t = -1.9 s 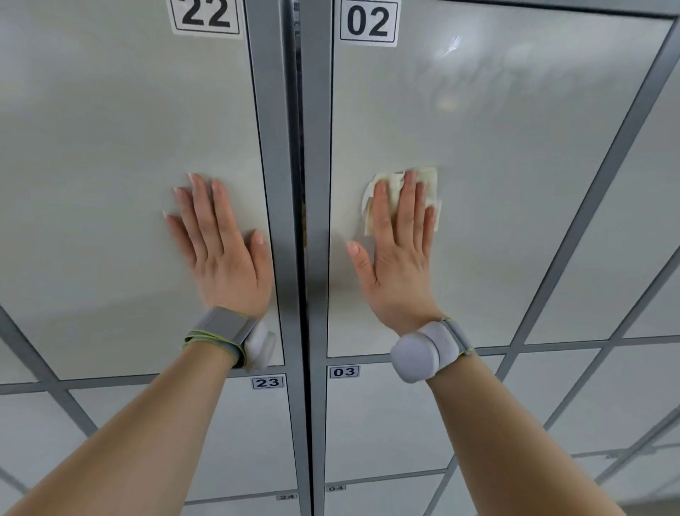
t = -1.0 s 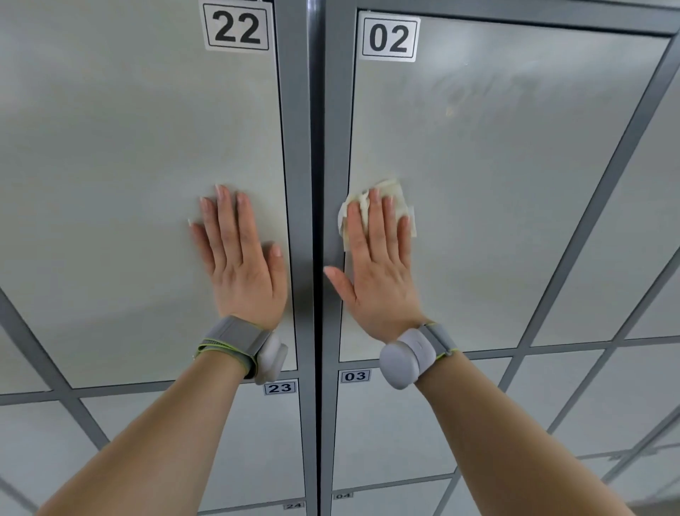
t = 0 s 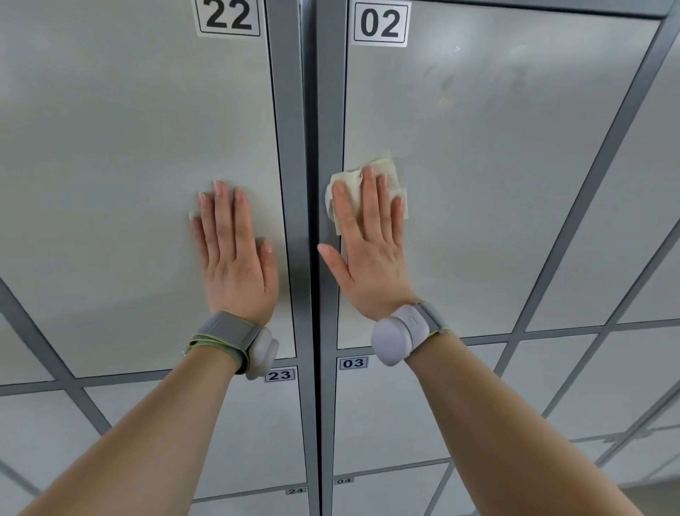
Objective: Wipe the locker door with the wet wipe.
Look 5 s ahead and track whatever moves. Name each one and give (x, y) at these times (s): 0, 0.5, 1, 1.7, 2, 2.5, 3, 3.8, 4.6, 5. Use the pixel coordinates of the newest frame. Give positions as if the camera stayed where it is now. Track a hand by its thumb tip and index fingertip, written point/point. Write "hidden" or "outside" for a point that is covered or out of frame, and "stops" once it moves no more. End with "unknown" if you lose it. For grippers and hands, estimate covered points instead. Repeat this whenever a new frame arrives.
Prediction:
white wet wipe: (367, 195) (369, 209) (372, 235) (388, 230) (387, 263) (407, 262) (431, 257) (471, 226) (488, 247) (512, 232)
left hand: (258, 231)/(228, 190) (259, 236)/(230, 196) (263, 248)/(234, 208) (269, 257)/(237, 221) (270, 259)/(239, 223) (276, 257)/(239, 224) (309, 249)/(265, 218) stops
right hand: (324, 232)/(344, 181) (332, 247)/(345, 200) (341, 272)/(349, 224) (353, 264)/(368, 220) (357, 300)/(366, 254) (371, 295)/(389, 250) (388, 286)/(416, 242) (424, 251)/(463, 210) (438, 265)/(482, 230) (460, 247)/(504, 216)

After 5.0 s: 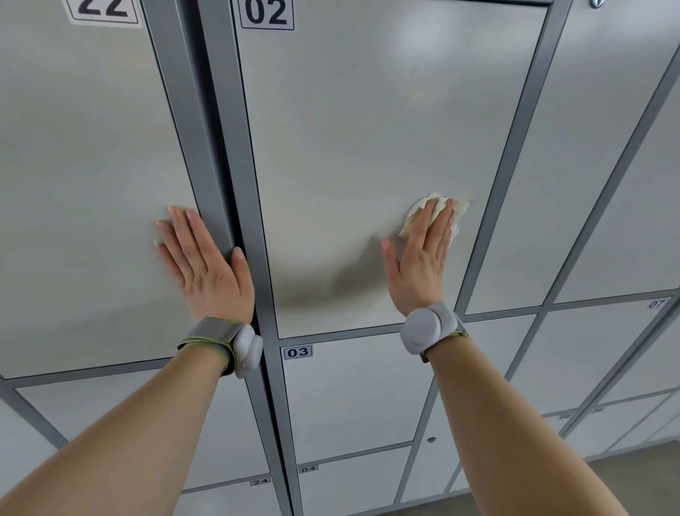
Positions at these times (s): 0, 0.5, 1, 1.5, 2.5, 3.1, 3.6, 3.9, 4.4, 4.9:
white wet wipe: (435, 217) (448, 214) (454, 217) (459, 225) (432, 223) (411, 226) (407, 222) (410, 253) (386, 256) (358, 258)
left hand: (231, 241)/(183, 211) (234, 243)/(184, 210) (247, 186)/(209, 138) (249, 188)/(225, 140) (219, 163)/(181, 103) (231, 163)/(232, 100) (234, 163)/(230, 99) (230, 155)/(226, 92) (194, 131)/(170, 49) (194, 129)/(174, 48)
right hand: (385, 233)/(430, 202) (397, 222)/(444, 197) (402, 218)/(454, 200) (417, 217)/(465, 210) (399, 211)/(437, 211) (383, 215)/(410, 210) (377, 215)/(414, 207) (368, 241)/(415, 238) (347, 240)/(398, 237) (325, 248)/(371, 240)

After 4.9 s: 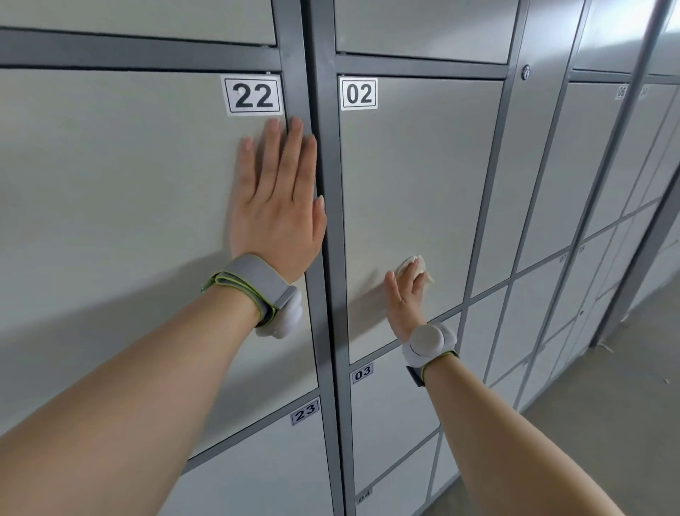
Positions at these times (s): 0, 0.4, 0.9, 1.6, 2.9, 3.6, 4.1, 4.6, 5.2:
white wet wipe: (413, 271) (405, 251) (394, 259) (389, 304) (376, 310) (366, 290) (365, 319) (381, 319) (400, 293)
right hand: (387, 269)/(414, 255) (380, 258)/(402, 239) (365, 263)/(390, 244) (362, 301)/(390, 286) (351, 303)/(379, 291) (337, 290)/(367, 270) (346, 311)/(363, 297) (362, 310)/(380, 302) (381, 288)/(401, 274)

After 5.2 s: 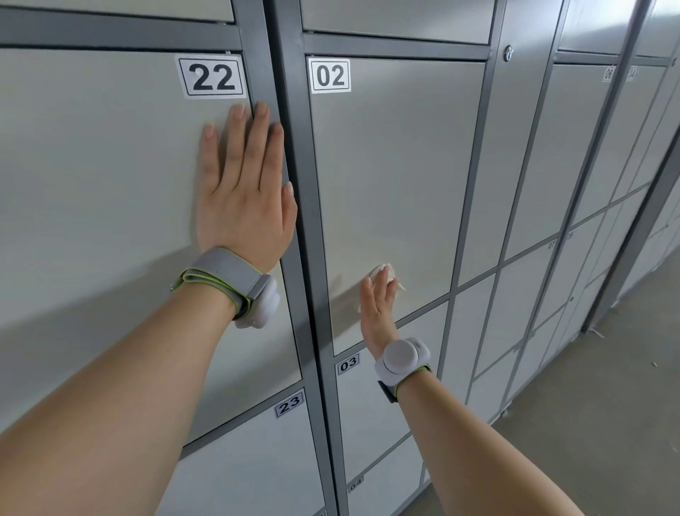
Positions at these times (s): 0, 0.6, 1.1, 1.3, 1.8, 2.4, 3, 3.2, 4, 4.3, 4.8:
white wet wipe: (382, 282) (397, 271) (413, 269) (410, 298) (422, 284) (431, 294) (435, 292) (440, 260) (447, 289) (457, 251) (447, 272)
left hand: (281, 176)/(266, 115) (281, 173)/(264, 113) (280, 170)/(261, 112) (278, 171)/(259, 113) (312, 210)/(292, 158) stops
right hand: (363, 278)/(384, 263) (379, 268)/(399, 253) (398, 260)/(412, 250) (400, 281)/(400, 278) (401, 277)/(421, 270) (414, 283)/(432, 279) (421, 275)/(436, 276) (423, 256)/(438, 247) (437, 272)/(449, 276) (442, 247)/(457, 239) (436, 265)/(450, 259)

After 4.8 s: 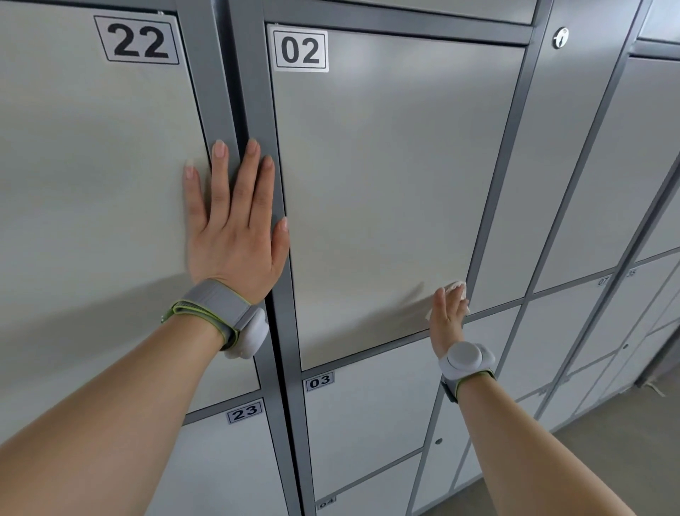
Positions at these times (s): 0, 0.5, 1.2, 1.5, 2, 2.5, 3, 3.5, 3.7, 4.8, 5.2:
white wet wipe: (452, 298) (388, 343) (287, 361) (254, 347) (231, 328) (227, 250) (193, 127) outside outside outside hidden
left hand: (278, 210)/(258, 151) (267, 220)/(256, 156) (88, 275)/(62, 199) (36, 265)/outside outside outside outside outside outside unknown
right hand: (438, 288)/(459, 283) (368, 324)/(394, 325) (253, 348)/(298, 337) (204, 344)/(264, 313) (151, 358)/(246, 290) (154, 294)/(220, 223) (108, 175)/(174, 100) (69, 40)/outside outside unknown

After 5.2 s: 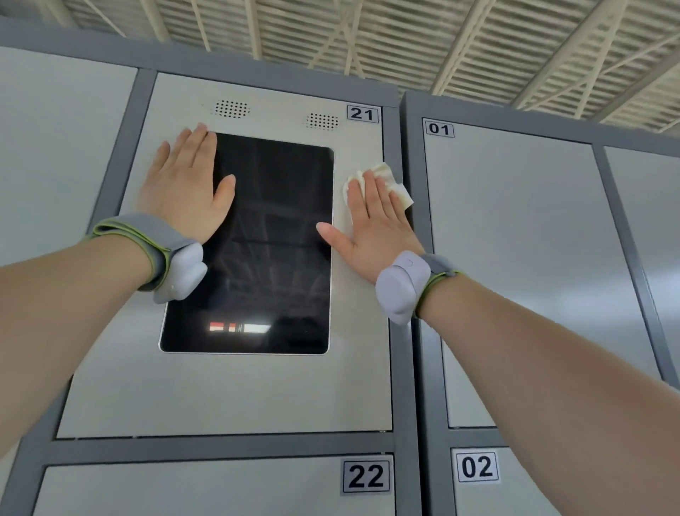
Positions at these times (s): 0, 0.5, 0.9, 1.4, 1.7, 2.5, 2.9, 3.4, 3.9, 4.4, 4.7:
white wet wipe: (377, 188) (364, 155) (369, 135) (349, 127) (348, 120) (325, 116) (301, 123) (272, 119) (253, 120) (239, 118) (240, 98)
left hand: (225, 172)/(205, 129) (214, 145)/(197, 110) (210, 141)/(190, 108) (212, 145)/(191, 109) (210, 142)/(192, 108) (199, 142)/(192, 113) (132, 139)/(117, 98) (137, 144)/(118, 100) (134, 142)/(115, 99) (131, 140)/(114, 99) (128, 139)/(114, 98)
right hand: (323, 225)/(354, 178) (308, 179)/(336, 141) (311, 156)/(344, 119) (298, 149)/(327, 116) (300, 138)/(321, 108) (291, 137)/(299, 105) (265, 148)/(275, 114) (231, 149)/(248, 110) (211, 148)/(231, 111) (197, 150)/(217, 112) (191, 119)/(220, 86)

